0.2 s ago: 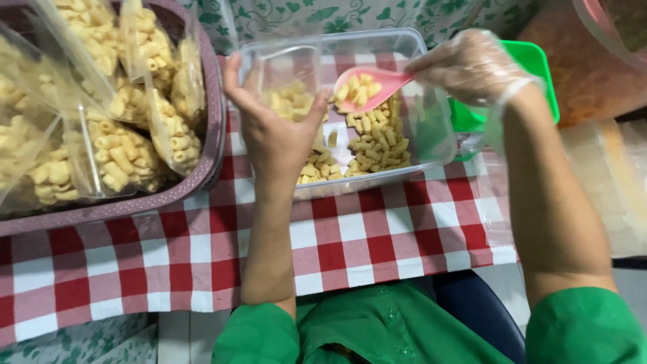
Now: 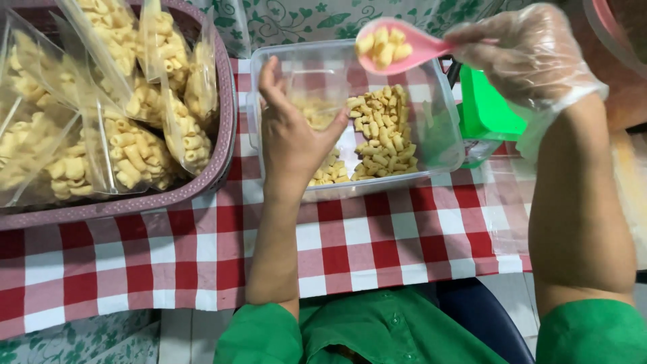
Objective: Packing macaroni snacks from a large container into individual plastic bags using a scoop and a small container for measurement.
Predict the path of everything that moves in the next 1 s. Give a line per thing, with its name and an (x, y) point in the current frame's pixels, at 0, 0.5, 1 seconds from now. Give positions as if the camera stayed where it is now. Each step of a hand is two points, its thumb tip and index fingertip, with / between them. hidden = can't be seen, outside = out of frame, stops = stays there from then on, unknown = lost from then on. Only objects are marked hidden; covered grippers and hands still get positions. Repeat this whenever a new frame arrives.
pink plastic scoop: (398, 48) (375, 6) hidden
left hand: (346, 109)/(272, 59) (352, 114)/(280, 60) (357, 117)/(280, 57)
right hand: (451, 49)/(446, 45) (438, 13)/(417, 11) (388, 64)/(400, 77)

